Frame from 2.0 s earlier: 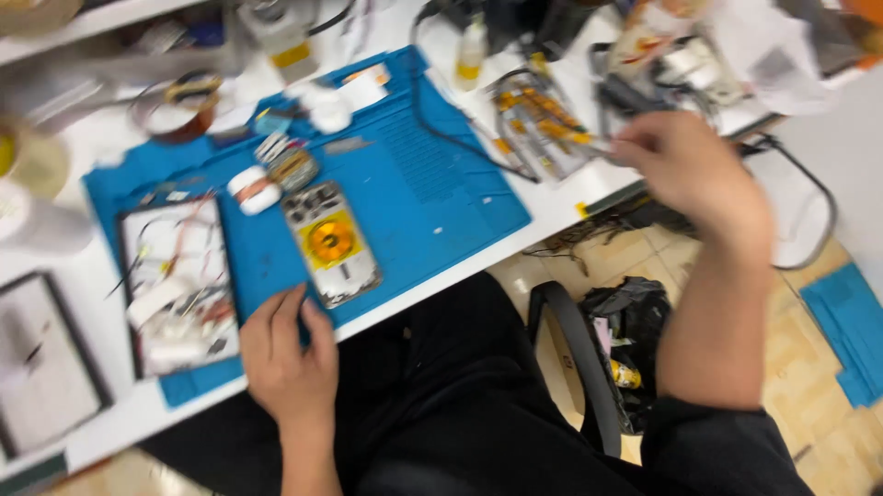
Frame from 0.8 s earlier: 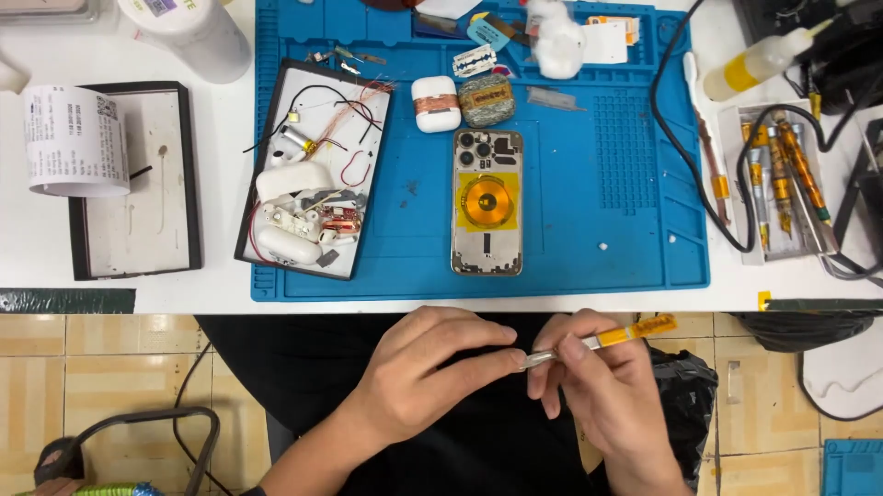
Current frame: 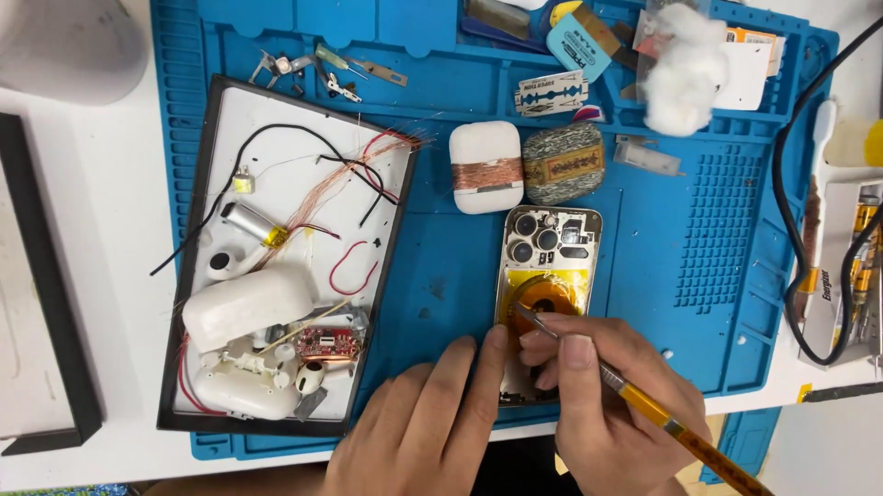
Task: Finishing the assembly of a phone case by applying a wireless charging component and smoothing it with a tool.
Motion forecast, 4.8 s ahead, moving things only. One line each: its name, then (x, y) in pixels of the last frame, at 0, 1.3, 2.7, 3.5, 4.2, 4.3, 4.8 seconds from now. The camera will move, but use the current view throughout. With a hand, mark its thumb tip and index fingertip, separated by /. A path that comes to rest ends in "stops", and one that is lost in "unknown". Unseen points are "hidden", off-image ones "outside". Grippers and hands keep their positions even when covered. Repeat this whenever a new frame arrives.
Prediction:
scalpel with orange-taped handle: (628, 393) (588, 396) outside (643, 453) (728, 453) (793, 474) (658, 437)
left hand: (489, 384)/(501, 335) (485, 373)/(493, 335) (473, 347)/(525, 290) (496, 353)/(516, 313) (509, 382)/(510, 339) (505, 394)/(521, 344) (500, 401)/(509, 341)
right hand: (571, 329)/(552, 313) (545, 325)/(536, 313) (658, 432)/(640, 362) (599, 427)/(598, 391) (699, 453)/(649, 346) (749, 432)/(687, 332) (587, 376)/(569, 356)

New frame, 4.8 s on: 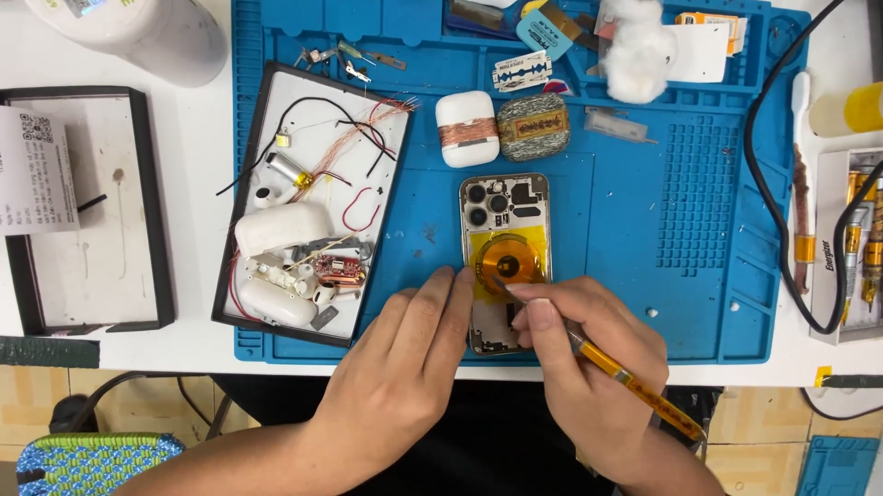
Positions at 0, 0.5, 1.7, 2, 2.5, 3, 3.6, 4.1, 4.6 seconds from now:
scalpel with orange-taped handle: (593, 354) (567, 350) (547, 353) (545, 354) (544, 354) (544, 356) (540, 358) (538, 362) (540, 367)
left hand: (457, 317)/(468, 270) (432, 317)/(464, 265) (426, 315)/(455, 263) (430, 313)/(462, 260) (435, 319)/(460, 261) (434, 318)/(456, 260) (434, 317)/(442, 262) stops
right hand: (533, 301)/(521, 288) (513, 289)/(507, 278) (494, 289)/(502, 271) (492, 289)/(499, 271) (496, 289)/(499, 275) (495, 290)/(496, 277) (491, 295)/(494, 281) (490, 298)/(493, 287) (490, 304)/(494, 293)

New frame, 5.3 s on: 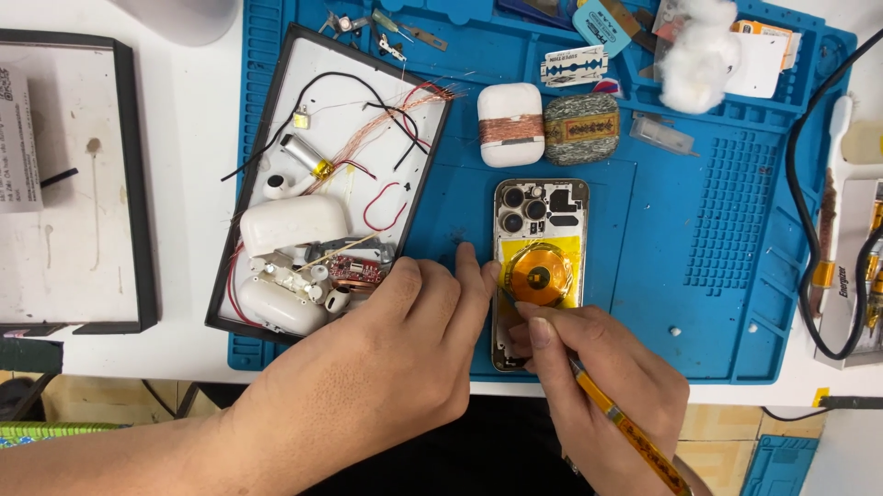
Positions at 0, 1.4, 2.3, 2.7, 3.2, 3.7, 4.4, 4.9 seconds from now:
scalpel with orange-taped handle: (596, 397) (601, 388) (609, 391) (612, 394) (627, 394) (648, 396) (664, 392) (662, 394)
left hand: (469, 332)/(479, 270) (514, 366)/(498, 346) (518, 367)/(500, 347) (517, 366)/(499, 348) (518, 365)/(502, 344) stops
right hand: (525, 334)/(531, 307) (525, 336)/(523, 311) (534, 343)/(527, 316) (536, 348)/(526, 317) (552, 357)/(527, 318) (568, 372)/(529, 321) (579, 379)/(540, 322) (580, 389)/(541, 327)

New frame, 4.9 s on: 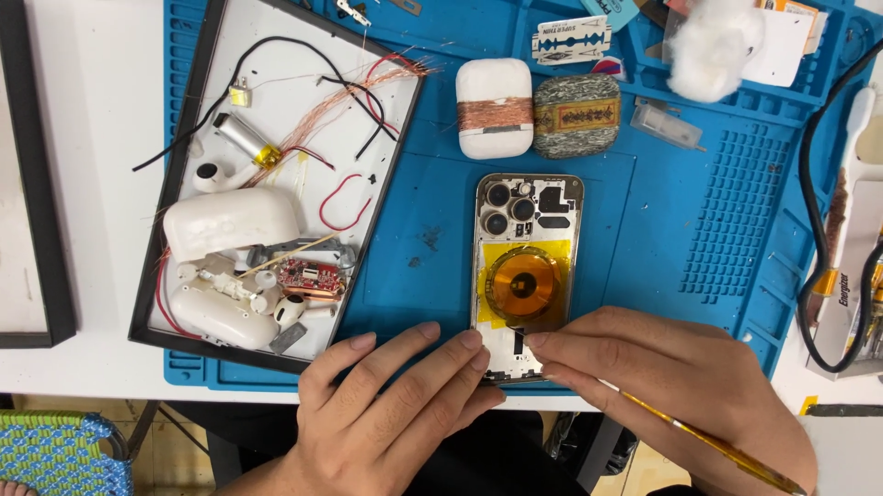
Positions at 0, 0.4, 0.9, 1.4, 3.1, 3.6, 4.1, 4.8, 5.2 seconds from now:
scalpel with orange-taped handle: (651, 409) (657, 408) (658, 409) (731, 399) (675, 243) stops
metal tweezers with orange-taped end: hidden hidden hidden hidden outside outside (597, 492) (561, 444) (567, 435)
left hand: (500, 388)/(485, 360) (501, 385)/(485, 359) (500, 383)/(484, 360) (500, 385)/(486, 358) (513, 401)/(509, 395) (501, 412)/(481, 409) (503, 398)/(503, 379) (501, 389)/(496, 363) (502, 383)/(497, 362)
right hand: (564, 408)/(523, 339) (566, 398)/(524, 340) (571, 401)/(526, 337) (645, 370)/(613, 341) outside outside (545, 425)/(556, 404) (526, 402)/(536, 371) (532, 391)/(539, 372)

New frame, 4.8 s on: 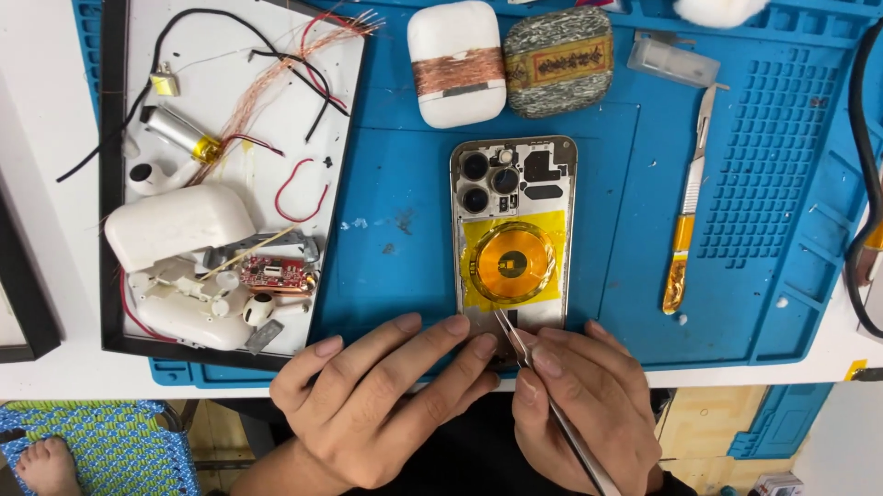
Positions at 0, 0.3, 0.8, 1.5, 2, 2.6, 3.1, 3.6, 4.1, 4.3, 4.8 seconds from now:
metal tweezers with orange-taped end: (563, 420) (566, 412) (568, 416) (570, 410) (564, 412) (569, 422) (584, 427) (600, 433) (607, 440) (615, 443) (587, 445)
left hand: (492, 371)/(487, 343) (495, 363)/(489, 342) (503, 361)/(493, 338) (498, 368)/(493, 339) (500, 371)/(492, 341) (496, 367)/(491, 342) (496, 376)/(496, 342) (511, 325)/(496, 305) (498, 316)/(498, 312) (492, 313)/(486, 309) (507, 374)/(497, 370)
right hand: (527, 378)/(536, 346) (530, 368)/(537, 348) (519, 372)/(541, 351) (516, 377)/(545, 354) (507, 376)/(535, 354) (519, 364)/(520, 354) (528, 354)/(527, 346) (540, 351)/(540, 350) (534, 353)/(539, 352) (538, 376)/(546, 349) (521, 361)/(533, 351)

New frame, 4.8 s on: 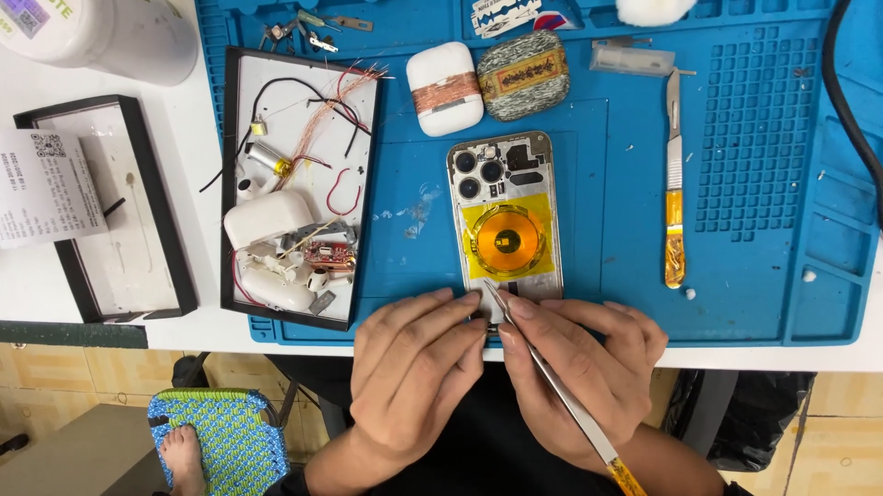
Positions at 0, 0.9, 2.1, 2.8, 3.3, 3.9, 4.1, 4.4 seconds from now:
metal tweezers with orange-taped end: (566, 393) (547, 395) (570, 410) (568, 408) (582, 416) outside outside outside
left hand: (489, 326)/(480, 322) (492, 336)/(480, 325) (489, 336)/(481, 328) (489, 336)/(485, 328) (485, 338)/(478, 331) (437, 344)/(437, 338) (525, 443)/(527, 447) outside
right hand: (509, 322)/(516, 310) (490, 336)/(502, 320) (500, 325)/(510, 309) (506, 311)/(502, 310) (508, 319)/(509, 309) outside outside outside

